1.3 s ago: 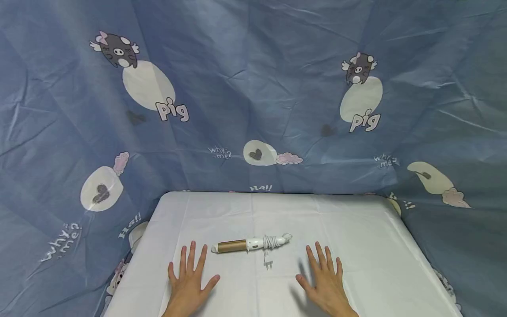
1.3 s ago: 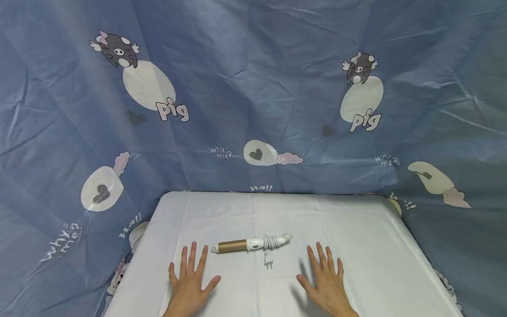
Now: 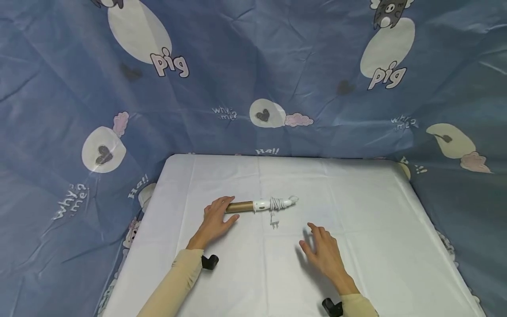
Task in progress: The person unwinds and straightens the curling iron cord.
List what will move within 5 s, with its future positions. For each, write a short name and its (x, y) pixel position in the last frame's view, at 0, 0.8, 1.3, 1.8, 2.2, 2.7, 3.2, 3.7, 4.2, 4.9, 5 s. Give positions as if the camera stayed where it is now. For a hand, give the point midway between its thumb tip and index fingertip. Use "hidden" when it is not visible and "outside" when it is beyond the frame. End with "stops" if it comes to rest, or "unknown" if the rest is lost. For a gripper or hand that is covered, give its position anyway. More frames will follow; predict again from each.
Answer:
white and gold curling iron with cord: (258, 206) (258, 205) (256, 208) (260, 208) (264, 206) (260, 208) (261, 215) (263, 216) (261, 208) stops
left hand: (231, 206) (240, 206) (238, 210) (241, 209) (244, 207) (239, 210) (242, 217) (245, 217) (242, 210) (240, 207) (239, 206)
right hand: (299, 232) (291, 240) (288, 239) (273, 214) (277, 211) (277, 216) (285, 205) (289, 192) (295, 186) (298, 197) (297, 200)

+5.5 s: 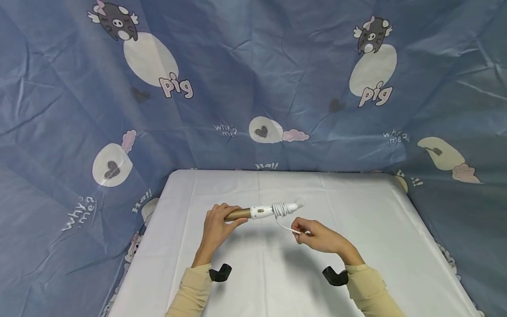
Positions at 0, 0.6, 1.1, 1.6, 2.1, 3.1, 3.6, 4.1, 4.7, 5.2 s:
white and gold curling iron with cord: (257, 212) (256, 213) (254, 220) (253, 221) (254, 226) stops
left hand: (239, 215) (238, 215) (237, 220) (235, 223) (237, 227) stops
right hand: (289, 235) (272, 234) (268, 234) (272, 233) (278, 227) (281, 214) (282, 211) (283, 212) (282, 221) (283, 229)

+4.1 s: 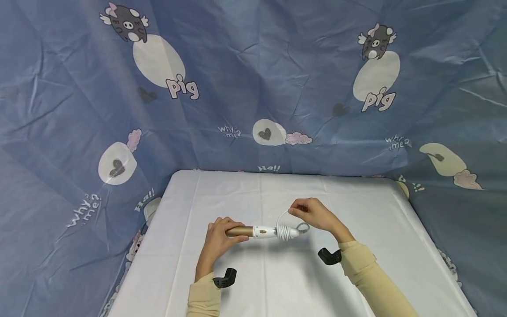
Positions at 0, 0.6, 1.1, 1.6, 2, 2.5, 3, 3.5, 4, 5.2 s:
white and gold curling iron with cord: (259, 232) (260, 231) (258, 228) (258, 225) (255, 220) (253, 218) (255, 220) (258, 223) (255, 224) (257, 229)
left hand: (241, 233) (242, 232) (241, 229) (241, 227) (238, 223) (236, 222) (237, 222) (239, 224) (237, 225) (239, 230)
right hand: (285, 213) (284, 222) (285, 230) (284, 239) (278, 247) (274, 250) (275, 250) (280, 246) (284, 234) (294, 212)

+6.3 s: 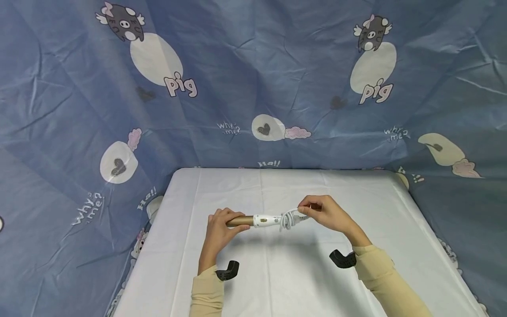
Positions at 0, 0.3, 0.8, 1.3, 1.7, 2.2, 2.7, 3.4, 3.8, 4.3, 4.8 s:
right hand: (294, 211) (293, 218) (290, 229) (289, 240) (288, 243) (289, 246) (290, 238) (295, 218) (296, 211) (298, 200) (296, 197)

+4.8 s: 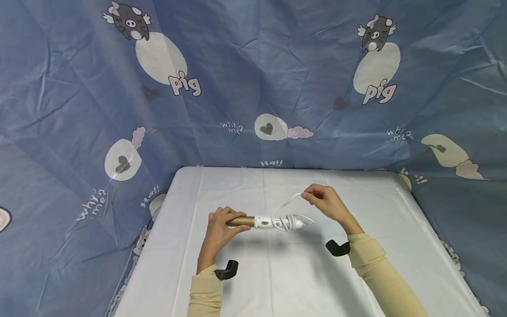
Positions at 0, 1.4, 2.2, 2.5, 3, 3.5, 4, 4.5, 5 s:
white and gold curling iron with cord: (261, 222) (260, 211) (259, 210) (258, 210) (259, 212) (258, 214) (259, 216) (260, 219) (262, 222)
left hand: (243, 222) (243, 213) (241, 212) (241, 212) (241, 213) (240, 215) (241, 217) (243, 220) (244, 222)
right hand: (298, 197) (295, 233) (290, 247) (289, 247) (291, 240) (293, 234) (294, 225) (297, 217) (298, 205)

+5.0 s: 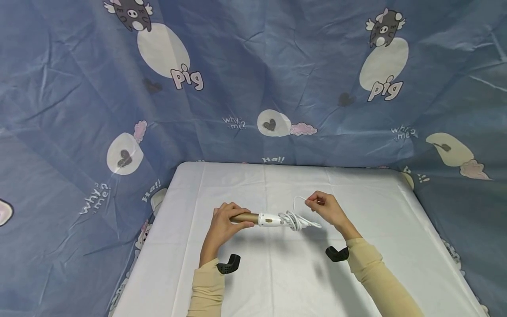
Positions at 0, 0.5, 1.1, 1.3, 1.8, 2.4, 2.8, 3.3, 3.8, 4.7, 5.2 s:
white and gold curling iron with cord: (265, 219) (264, 221) (264, 218) (264, 217) (266, 214) (263, 209) (263, 209) (263, 210) (262, 209) stops
left hand: (247, 219) (246, 220) (247, 218) (247, 217) (247, 213) (246, 211) stops
right hand: (301, 203) (298, 193) (299, 193) (300, 196) (305, 210) (303, 233) (300, 242) (297, 249) (289, 247) (286, 227) (286, 226)

